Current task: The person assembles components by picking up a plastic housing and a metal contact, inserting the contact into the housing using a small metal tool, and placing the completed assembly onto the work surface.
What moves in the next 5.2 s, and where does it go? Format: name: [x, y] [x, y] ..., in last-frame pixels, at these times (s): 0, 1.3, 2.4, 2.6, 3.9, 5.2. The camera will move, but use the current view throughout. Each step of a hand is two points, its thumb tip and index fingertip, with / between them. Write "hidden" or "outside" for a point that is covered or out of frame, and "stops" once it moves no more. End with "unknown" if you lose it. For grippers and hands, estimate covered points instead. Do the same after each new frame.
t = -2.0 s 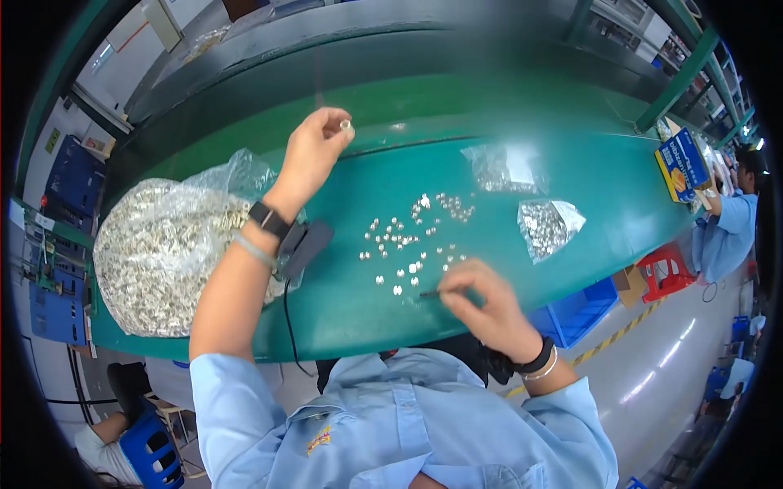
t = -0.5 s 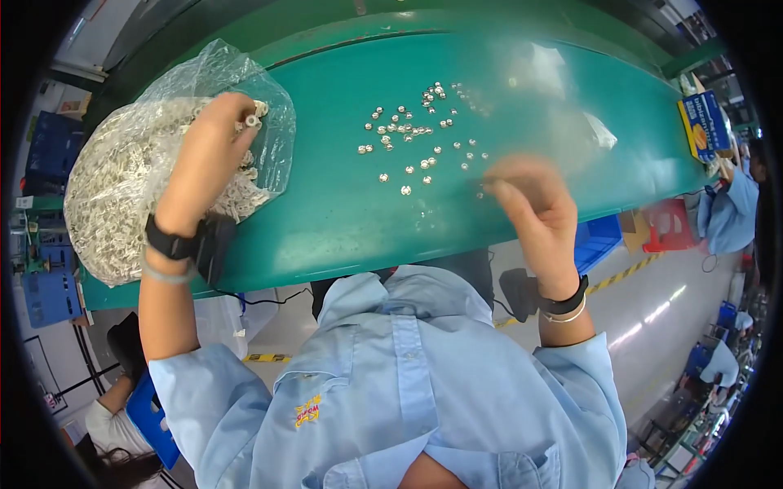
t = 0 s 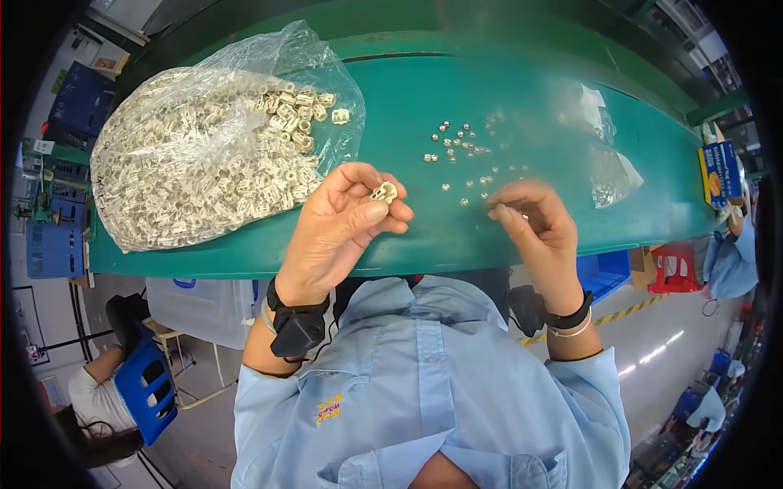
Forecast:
small dark metal tool: [491, 210] [467, 200] [450, 224] [449, 225] [442, 228] [510, 210]
cream plastic housing: [384, 193] [397, 227] [434, 224] [434, 225] [434, 228] [438, 15]
small round metal contact: hidden [462, 202] [439, 226] [439, 227] [435, 229] hidden
left hand: [377, 205]/[386, 175] [403, 243]/[398, 214] [435, 240]/[439, 211] [436, 241]/[440, 213] [435, 244]/[437, 215] [438, 19]/[438, 10]
right hand: [500, 214]/[502, 197] [482, 203]/[477, 190] [473, 226]/[462, 216] [470, 226]/[458, 216] [456, 230]/[443, 220] [524, 222]/[525, 210]

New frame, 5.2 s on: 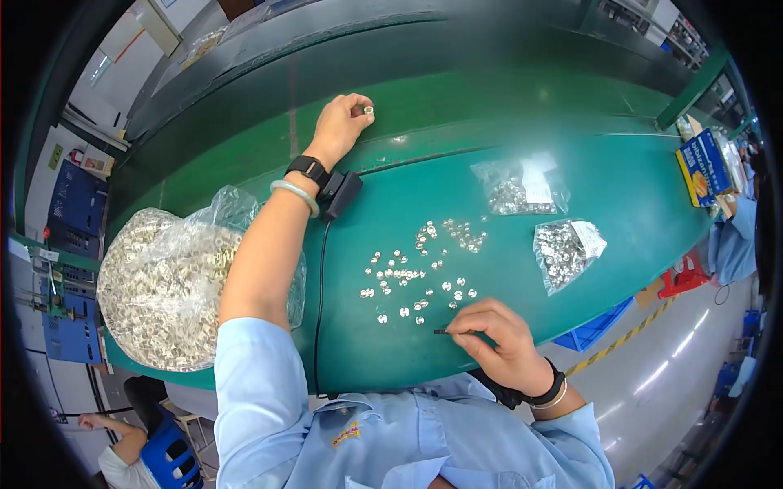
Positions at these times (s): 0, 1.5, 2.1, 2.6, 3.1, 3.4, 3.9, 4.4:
small dark metal tool: [442, 331] [389, 314] [386, 313] [388, 335] [374, 357] [363, 360] stops
cream plastic housing: hidden [328, 342] [335, 343] [342, 339] [357, 341] [361, 342] [365, 339] [369, 340]
small round metal contact: hidden [380, 317] [380, 318] [376, 340] [361, 363] [350, 366] [346, 364] [359, 353]
left hand: [369, 116]/[368, 104] [332, 355]/[328, 331] [340, 357]/[334, 333] [347, 353]/[342, 324] [361, 356]/[356, 331] [366, 359]/[361, 334] [367, 354]/[361, 328] [370, 354]/[364, 333]
right hand: [458, 338]/[455, 331] [406, 314]/[393, 305] [399, 314]/[391, 306] [408, 334]/[397, 326] [396, 357]/[381, 349] [385, 362]/[371, 354] [376, 359]/[365, 355] [374, 358]/[362, 352]

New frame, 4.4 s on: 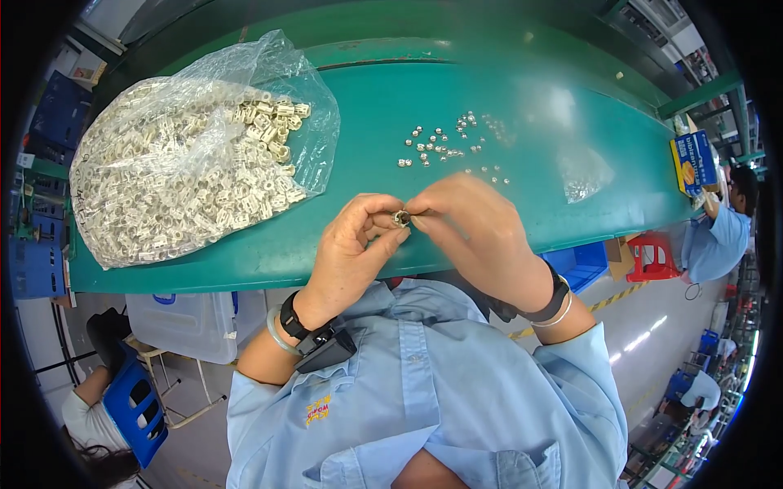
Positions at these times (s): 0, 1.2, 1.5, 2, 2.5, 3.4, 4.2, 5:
small dark metal tool: [410, 216] [456, 204] [444, 223] [445, 221] [460, 218] [468, 188] [462, 195] [453, 221]
cream plastic housing: [400, 219] [433, 41] outside [566, 55] stops
cream plastic housing: hidden hidden hidden hidden hidden [371, 217] [372, 219] [411, 223]
small round metal contact: hidden hidden hidden hidden hidden [457, 196] [458, 196] [440, 225]
left hand: [402, 233]/[400, 206] [394, 81]/[390, 62] [411, 24]/[409, 15] [401, 5]/outside [288, 125]/[300, 117] [374, 230]/[376, 204] [376, 233]/[376, 207] [413, 240]/[415, 210]
right hand: [423, 221]/[419, 206] [472, 213]/[471, 201] [452, 231]/[452, 218] [458, 233]/[460, 222] [472, 226]/[475, 214] [484, 192]/[482, 179] [477, 199]/[471, 185] [474, 222]/[465, 209]

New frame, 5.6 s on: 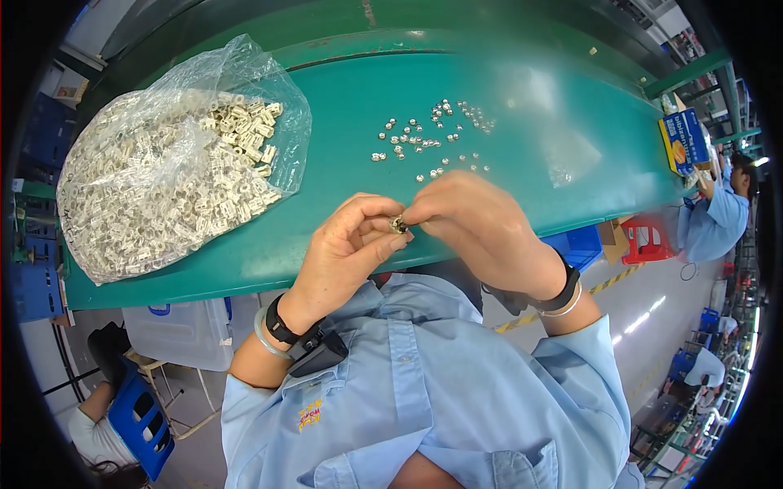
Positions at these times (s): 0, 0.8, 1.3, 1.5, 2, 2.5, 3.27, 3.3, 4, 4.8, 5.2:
small dark metal tool: [405, 222] [407, 222] [408, 221] [425, 208] [429, 218] [414, 218] [393, 220] [393, 220] [391, 222] [404, 230] [406, 231]
cream plastic housing: [398, 225] [394, 222] [391, 221] [372, 211] [360, 211] [380, 220] [382, 222] [382, 222] [378, 218] outside [361, 2]
small round metal contact: [399, 225] [411, 216] [417, 211] [420, 209] [425, 219] [406, 218] [387, 221] [387, 221] hidden hidden hidden
left hand: [399, 239]/[402, 210] [395, 243]/[398, 210] [392, 236]/[393, 205] [371, 228]/[369, 198] [361, 227]/[357, 199] [386, 233]/[386, 203] [393, 234]/[391, 207] [393, 235]/[391, 207] [388, 233]/[386, 206] [346, 15]/[343, 7] [349, 16]/[347, 4]
right hand: [429, 227]/[417, 216] [416, 234]/[397, 229] [436, 222]/[425, 212] [443, 215]/[435, 204] [450, 227]/[439, 215] [439, 222]/[428, 213] [416, 224]/[402, 212] [416, 224]/[400, 213] [407, 227]/[393, 217] [418, 241]/[410, 229] [419, 244]/[412, 232]

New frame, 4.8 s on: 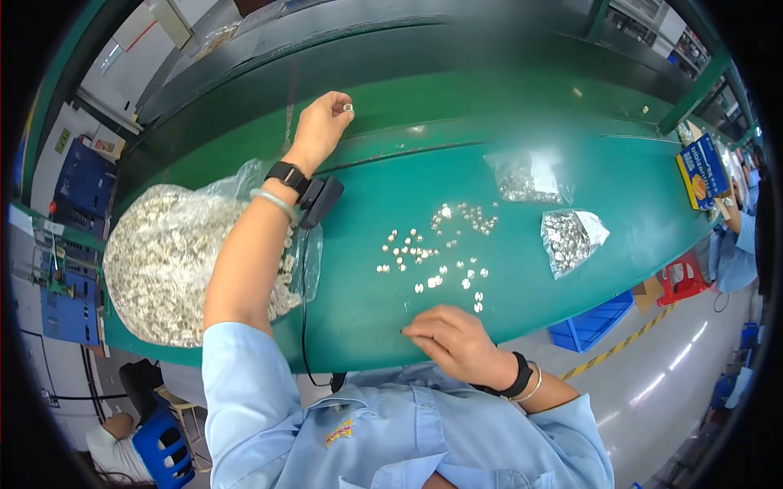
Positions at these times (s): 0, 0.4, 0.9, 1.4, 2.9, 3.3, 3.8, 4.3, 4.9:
small dark metal tool: [405, 331] [406, 332] [407, 331] [431, 312] [415, 297] [391, 327] [385, 329] stops
cream plastic housing: [347, 109] [358, 105] [551, 94] stops
cream plastic housing: hidden hidden hidden [298, 270] [365, 320] [381, 324] [383, 326] stops
small round metal contact: hidden hidden hidden hidden [408, 299] [383, 329] [377, 332] [381, 330] [381, 322]
left hand: [350, 112]/[348, 103] [356, 110]/[353, 96] [284, 241]/[290, 230] [302, 266]/[302, 252] [373, 331]/[371, 305] [388, 335]/[386, 311] stops
right hand: [417, 339]/[410, 331] [418, 342]/[411, 334] [422, 337]/[415, 330] [449, 316]/[442, 306] [435, 300]/[420, 289] [412, 329]/[394, 318] [403, 330]/[381, 320] [399, 335]/[373, 326] [397, 334]/[370, 325]

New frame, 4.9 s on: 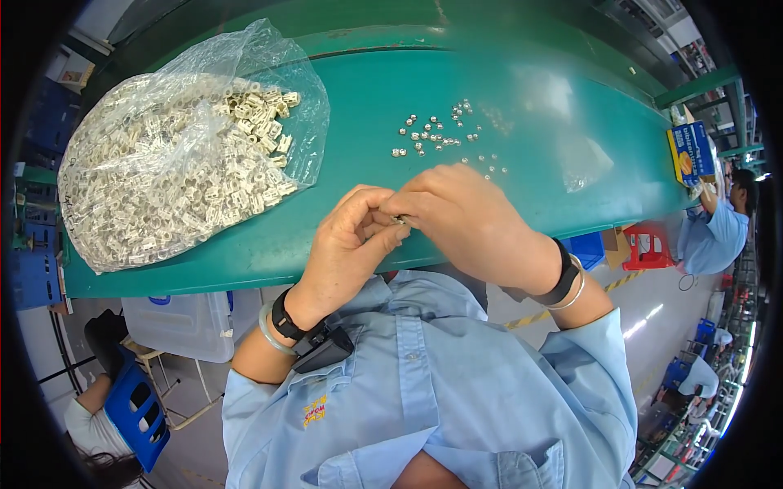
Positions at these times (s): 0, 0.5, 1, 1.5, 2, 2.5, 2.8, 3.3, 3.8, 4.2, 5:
small dark metal tool: [404, 219] [425, 198] [496, 168] [461, 168] [467, 169] [431, 225] [427, 228] [434, 217] [438, 217] [450, 206] [507, 202]
cream plastic housing: [398, 220] [397, 206] [474, 86] [467, 163] [468, 164] outside outside outside outside outside hidden
cream plastic housing: hidden hidden hidden hidden hidden hidden hidden hidden hidden [371, 182] [396, 206]
left hand: [402, 231]/[402, 200] [396, 220]/[396, 194] [429, 123]/[438, 93] [441, 190]/[455, 157] [436, 186]/[448, 155] [380, 20]/[377, 10] [383, 8]/outside [382, 1]/outside [281, 148]/[280, 134] [376, 194]/[375, 168] [397, 224]/[399, 195]
right hand: [420, 225]/[391, 211] [448, 203]/[435, 188] [508, 179]/[515, 159] [480, 191]/[472, 173] [486, 185]/[487, 171] [446, 239]/[441, 226] [439, 248]/[432, 230] [449, 229]/[446, 218] [453, 225]/[448, 214] [469, 210]/[466, 200] [522, 208]/[522, 195]

